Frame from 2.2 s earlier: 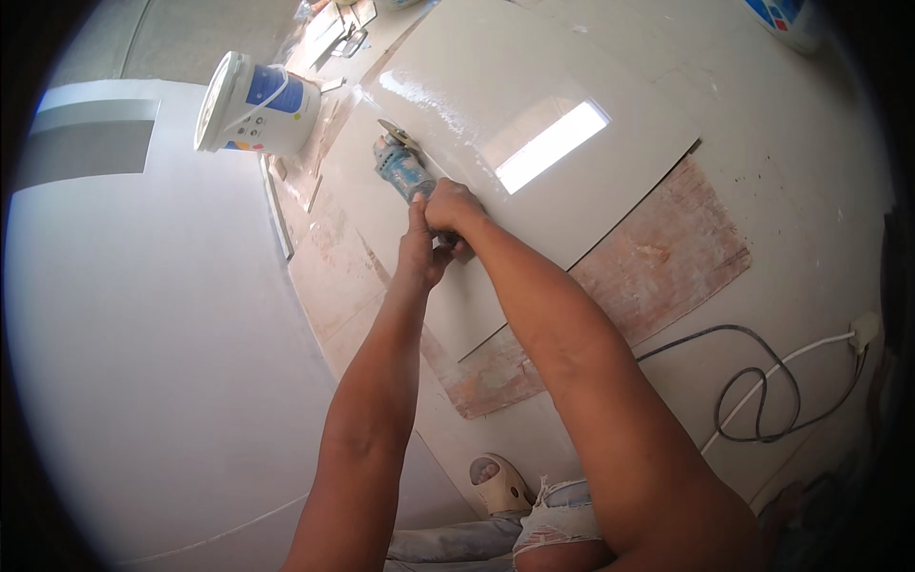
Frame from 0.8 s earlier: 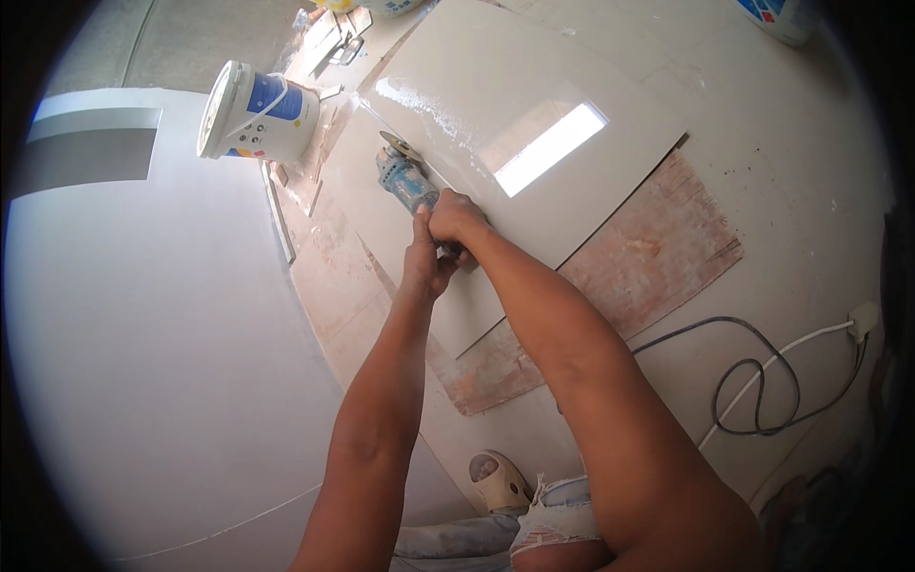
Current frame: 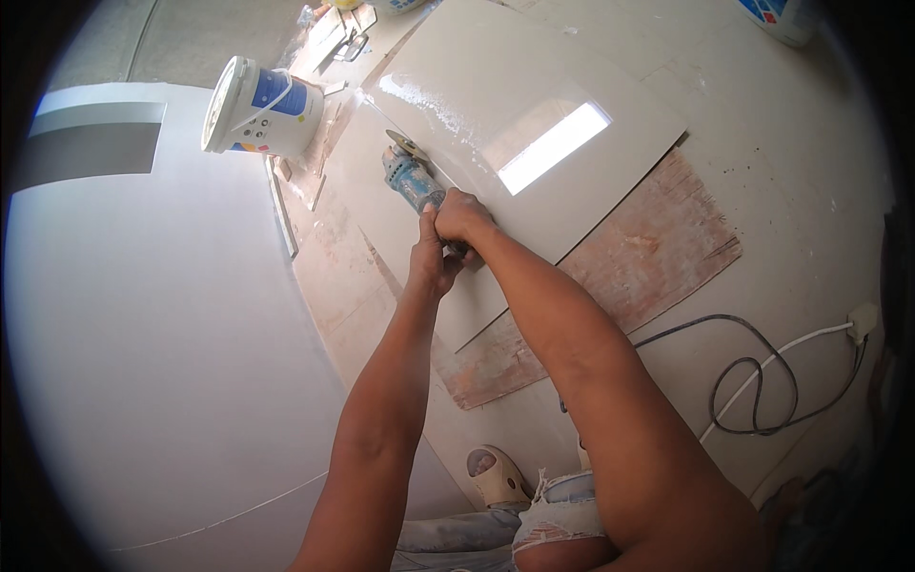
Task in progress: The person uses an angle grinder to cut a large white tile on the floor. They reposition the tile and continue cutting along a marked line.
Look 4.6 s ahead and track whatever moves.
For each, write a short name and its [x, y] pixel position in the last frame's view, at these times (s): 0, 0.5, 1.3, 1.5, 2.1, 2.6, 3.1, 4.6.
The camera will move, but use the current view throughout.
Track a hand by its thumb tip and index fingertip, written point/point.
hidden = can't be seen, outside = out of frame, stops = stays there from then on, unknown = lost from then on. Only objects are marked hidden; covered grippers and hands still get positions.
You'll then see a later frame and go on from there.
blue corded angle grinder: [417, 184] [417, 184] [423, 188] [423, 188] [435, 187] [433, 189] [431, 197] [433, 203]
left hand: [425, 204]/[453, 212] [425, 204]/[454, 211] [437, 210]/[461, 216] [437, 209]/[462, 217] [448, 208]/[470, 217] [451, 205]/[469, 214] [444, 216]/[467, 225] [441, 224]/[472, 233]
right hand: [433, 220]/[454, 205] [433, 219]/[453, 206] [443, 225]/[461, 210] [442, 225]/[461, 208] [445, 230]/[473, 207] [448, 232]/[465, 219] [448, 227]/[469, 215] [447, 238]/[470, 225]

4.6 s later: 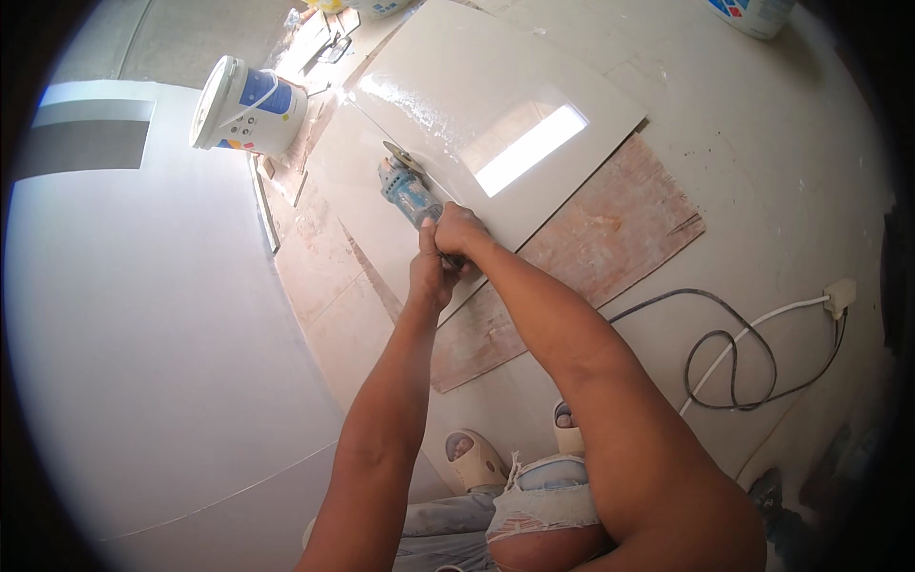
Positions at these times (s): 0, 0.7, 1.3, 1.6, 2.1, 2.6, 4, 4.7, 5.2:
left hand: [423, 218]/[451, 227] [428, 224]/[456, 230] [432, 227]/[460, 233] [433, 229]/[461, 234] [434, 232]/[461, 235] [434, 231]/[462, 236] [448, 223]/[456, 239] [451, 223]/[458, 237] [457, 226]/[462, 240]
right hand: [428, 231]/[449, 220] [432, 235]/[452, 222] [437, 240]/[455, 226] [438, 241]/[456, 228] [438, 244]/[458, 229] [436, 242]/[458, 227] [444, 254]/[458, 233] stops

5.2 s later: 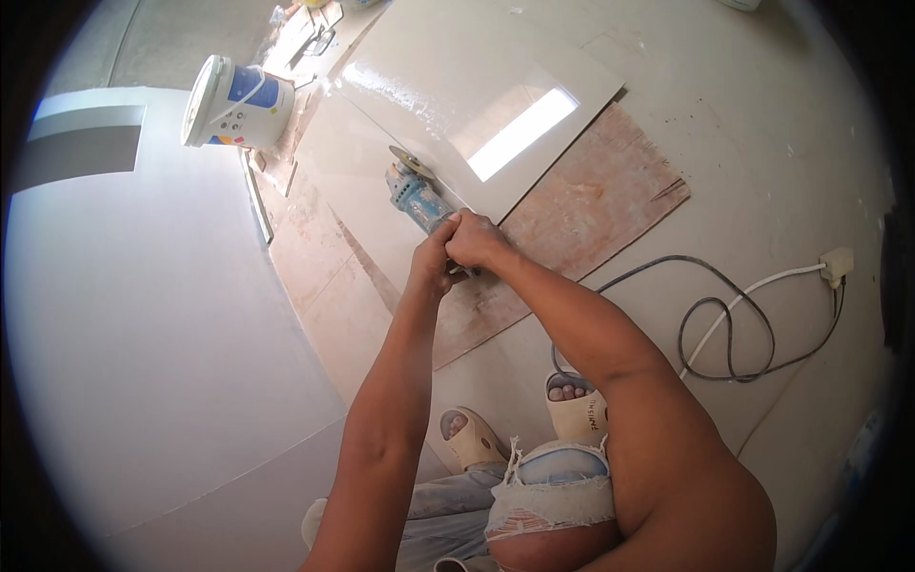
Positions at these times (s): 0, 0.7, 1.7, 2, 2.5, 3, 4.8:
blue corded angle grinder: [423, 203] [426, 205] [430, 210] [430, 210] [432, 211] [433, 214] [441, 224]
left hand: [456, 213]/[462, 227] [458, 217]/[465, 230] [463, 225]/[469, 237] [462, 224]/[469, 236] [469, 223]/[476, 236] [471, 227]/[477, 239] [479, 234]/[484, 240]
right hand: [451, 242]/[462, 224] [454, 245]/[464, 227] [459, 246]/[469, 233] [459, 247]/[468, 233] [463, 256]/[469, 235] [464, 262]/[469, 238] [475, 269]/[481, 242]

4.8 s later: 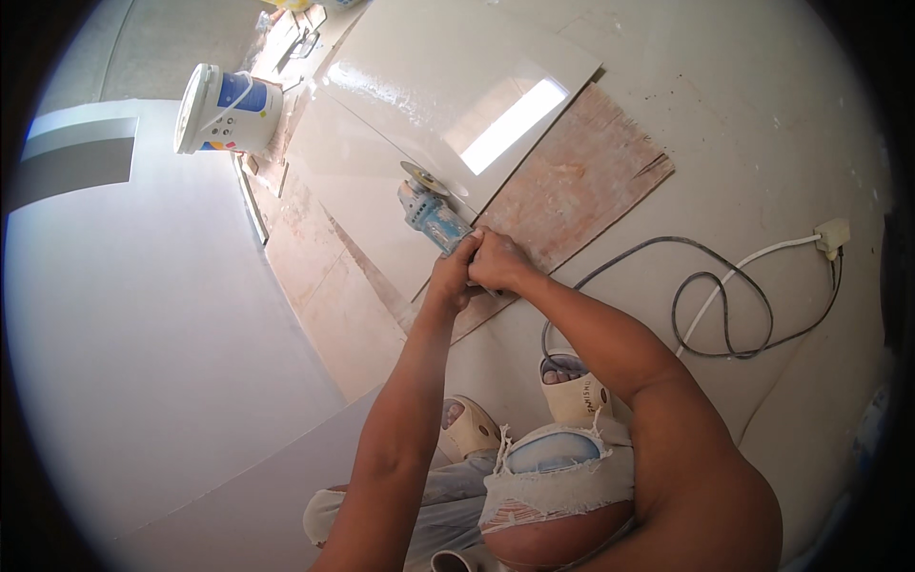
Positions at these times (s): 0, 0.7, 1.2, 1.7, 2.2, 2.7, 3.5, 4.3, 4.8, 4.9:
blue corded angle grinder: [439, 220] [440, 215] [444, 216] [446, 215] [450, 217] [454, 221] [458, 223] [462, 226] [454, 229] [448, 225]
left hand: [475, 229]/[483, 237] [478, 225]/[486, 232] [482, 228]/[489, 233] [483, 227]/[490, 229] [486, 228]/[492, 231] [494, 232]/[496, 235] [496, 235]/[500, 237] [500, 238]/[504, 240] [486, 259]/[493, 248] [497, 282]/[489, 255]
right hand: [473, 264]/[480, 240] [476, 260]/[482, 234] [481, 259]/[486, 235] [484, 258]/[487, 233] [487, 259]/[490, 234] [490, 259]/[494, 236] [491, 262]/[498, 238] [495, 266]/[501, 239] [488, 273]/[497, 243] [478, 272]/[490, 238]

